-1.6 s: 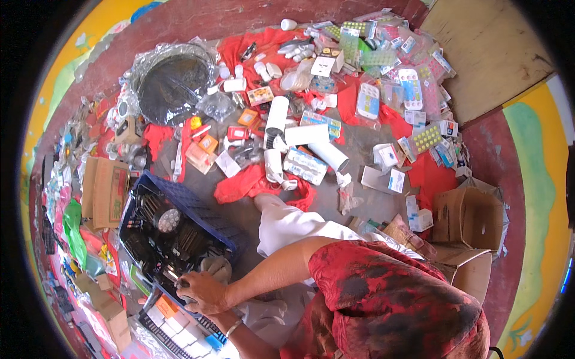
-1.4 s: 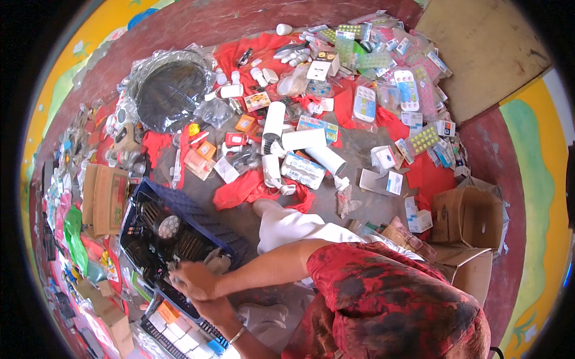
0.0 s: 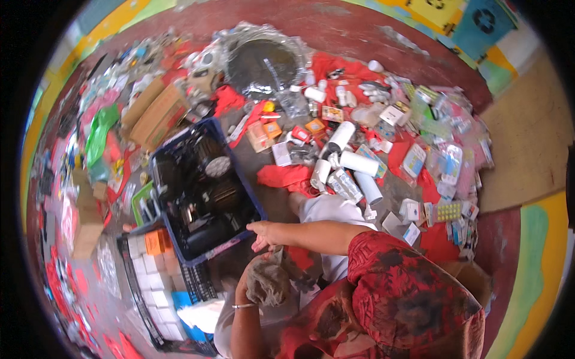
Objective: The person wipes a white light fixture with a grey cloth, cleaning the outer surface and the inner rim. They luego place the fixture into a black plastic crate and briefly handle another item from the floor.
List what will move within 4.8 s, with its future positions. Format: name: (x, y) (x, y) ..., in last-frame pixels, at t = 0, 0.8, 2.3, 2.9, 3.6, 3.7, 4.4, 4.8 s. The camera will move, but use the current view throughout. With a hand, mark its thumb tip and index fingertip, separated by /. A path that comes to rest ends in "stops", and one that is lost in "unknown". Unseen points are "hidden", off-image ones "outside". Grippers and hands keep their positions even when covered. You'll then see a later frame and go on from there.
white cylindrical track light: (359, 163) (359, 163) (359, 163) (356, 167) (349, 184) (344, 182) (231, 194) (239, 224)
grey cloth: (268, 279) (281, 285) (230, 238) (243, 247) (245, 254) (244, 254) (273, 211) (277, 212)
left hand: (268, 257)/(275, 253) (278, 272)/(281, 264) (243, 232)/(234, 226) (247, 233)/(243, 230) (233, 239)/(236, 234) (232, 239)/(235, 234) (228, 217)/(224, 204) (219, 241)/(239, 227)
right hand: (248, 225)/(253, 233) (250, 222)/(253, 226) (259, 171)/(260, 163) (355, 174)/(361, 157) (346, 192)/(352, 178) (343, 192)/(349, 176) (234, 219)/(238, 178) (242, 241)/(252, 209)

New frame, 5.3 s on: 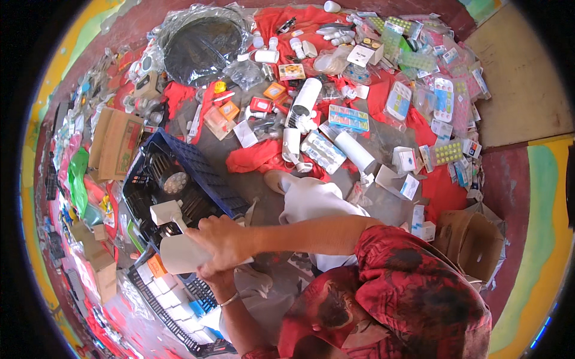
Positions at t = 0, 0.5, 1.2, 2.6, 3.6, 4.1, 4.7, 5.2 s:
white cylindrical track light: (196, 250) (199, 268) (178, 297) (169, 284) (176, 282) (179, 297) (167, 297) (183, 297)
grey cloth: (243, 218) (212, 241) (231, 224) (179, 277) (206, 197) (213, 189) (205, 197) (188, 197)
left hand: (189, 266)/(197, 239) (211, 245)/(204, 235) (180, 289)/(178, 231) (191, 257)/(176, 241) (209, 264)/(178, 249) (196, 296)/(182, 254) (162, 288)/(169, 253) (172, 290)/(195, 245)
right hand: (208, 268)/(192, 228) (231, 255)/(206, 240) (227, 216)/(221, 206) (181, 261)/(166, 257) (199, 189)/(200, 179) (206, 163)/(194, 158) (209, 192)/(200, 181) (178, 177)/(170, 184)

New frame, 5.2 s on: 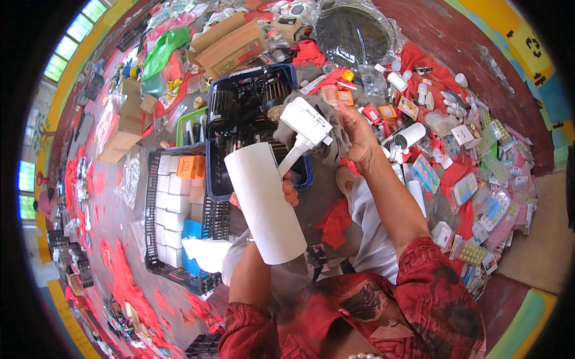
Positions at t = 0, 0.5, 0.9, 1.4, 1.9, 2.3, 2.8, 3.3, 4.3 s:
white cylindrical track light: (265, 203) (283, 182) (295, 193) (286, 201) (296, 211) (298, 213) (272, 195) (259, 188) (271, 172)
grey cloth: (323, 130) (338, 128) (320, 135) (332, 118) (277, 134) (290, 135) (296, 101) (278, 194) (300, 159)
left hand: (234, 191)/(288, 172) (261, 170)/(276, 162) (286, 180)/(295, 176) (255, 184)/(304, 185) (270, 184)/(317, 190) (276, 188)/(317, 184) (241, 182)/(285, 173) (249, 179)/(253, 159) (239, 162)/(267, 150)
right hand: (335, 109)/(314, 108) (325, 113)/(323, 104) (314, 125)/(304, 120) (352, 96)/(335, 94) (281, 118)/(282, 105) (279, 142)/(268, 111) (296, 107)/(294, 83) (298, 211)/(281, 197) (294, 149)/(287, 142)

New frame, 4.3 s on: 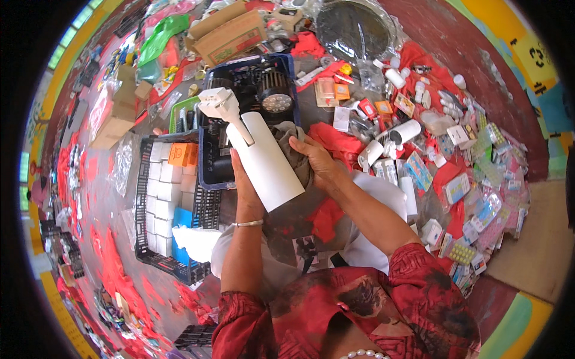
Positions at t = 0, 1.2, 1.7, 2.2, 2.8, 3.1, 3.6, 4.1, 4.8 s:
white cylindrical track light: (265, 162) (259, 156) (239, 154) (286, 196) (285, 190) (288, 181) (274, 185) (257, 181) (290, 188)
grey cloth: (295, 149) (276, 120) (280, 136) (284, 153) (291, 155) (305, 135) (303, 119) (303, 185) (301, 131)
left hand: (233, 150)/(262, 138) (250, 153)/(282, 147) (215, 159)/(242, 143) (272, 180)/(279, 153) (292, 199)/(279, 151) (291, 199)/(278, 149) (234, 165)/(273, 148) (229, 157)/(245, 147) (263, 154)/(286, 158)
right hand: (289, 139)/(283, 132) (286, 143)/(284, 111) (292, 191)/(284, 166) (293, 169)/(283, 152) (293, 160)/(287, 143) (309, 140)/(306, 122) (307, 112)/(306, 99) (295, 183)/(285, 171) (307, 129)/(308, 112)

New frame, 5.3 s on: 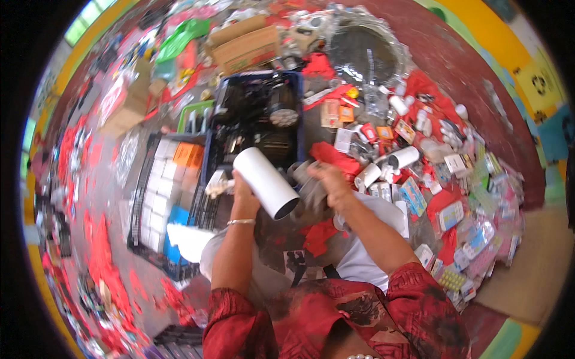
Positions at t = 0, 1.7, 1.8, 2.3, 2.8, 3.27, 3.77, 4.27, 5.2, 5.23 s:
white cylindrical track light: (266, 183) (265, 196) (258, 218) (258, 195) (227, 214) (266, 205) (256, 168) (254, 175) (256, 169) (262, 171)
grey cloth: (308, 186) (400, 256) (365, 289) (393, 282) (325, 266) (377, 283) (387, 243) (345, 198) (406, 252) (404, 253)
left hand: (233, 167)/(251, 161) (220, 193)/(254, 162) (236, 216)/(257, 174) (207, 195)/(240, 163) (177, 219)/(195, 174) (211, 205)/(225, 156) (195, 174)/(229, 136) (201, 172)/(227, 142) (200, 168)/(238, 135) (202, 169)/(239, 137)
right hand: (308, 168)/(306, 167) (424, 223)/(454, 188) (356, 264)/(378, 261) (406, 242)/(427, 223) (337, 241)/(334, 218) (379, 256)/(342, 228) (421, 196)/(399, 164) (366, 217)/(345, 202) (415, 233)/(424, 195) (406, 241)/(416, 209)

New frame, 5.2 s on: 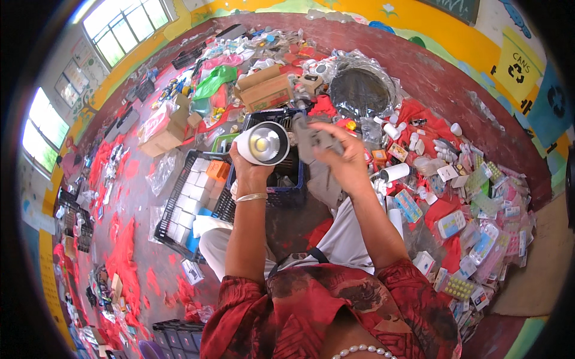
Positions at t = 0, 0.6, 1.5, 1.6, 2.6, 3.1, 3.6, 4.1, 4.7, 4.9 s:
white cylindrical track light: (263, 144) (252, 138) (273, 150) (273, 158) (275, 157) (302, 172) (300, 171) (284, 162) (290, 165) (305, 162)
grey cloth: (319, 157) (270, 131) (296, 89) (281, 109) (270, 96) (263, 123) (291, 84) (305, 123) (322, 149) (331, 167)
left hand: (233, 139)/(253, 126) (243, 128)/(224, 125) (244, 132)/(252, 126) (244, 134)/(258, 124) (241, 137)/(247, 130) (270, 149)/(283, 146) (271, 152)/(273, 137) (254, 147)/(257, 134) (262, 147)/(287, 138) (275, 142)/(298, 139)
right hand: (319, 151)/(311, 127) (289, 147)/(279, 129) (297, 55)/(295, 43) (276, 62)/(279, 50) (273, 112)/(274, 98) (261, 118)/(256, 110) (295, 81)/(293, 70) (303, 136)/(307, 125) (329, 130)/(325, 126) (328, 150)/(321, 147)

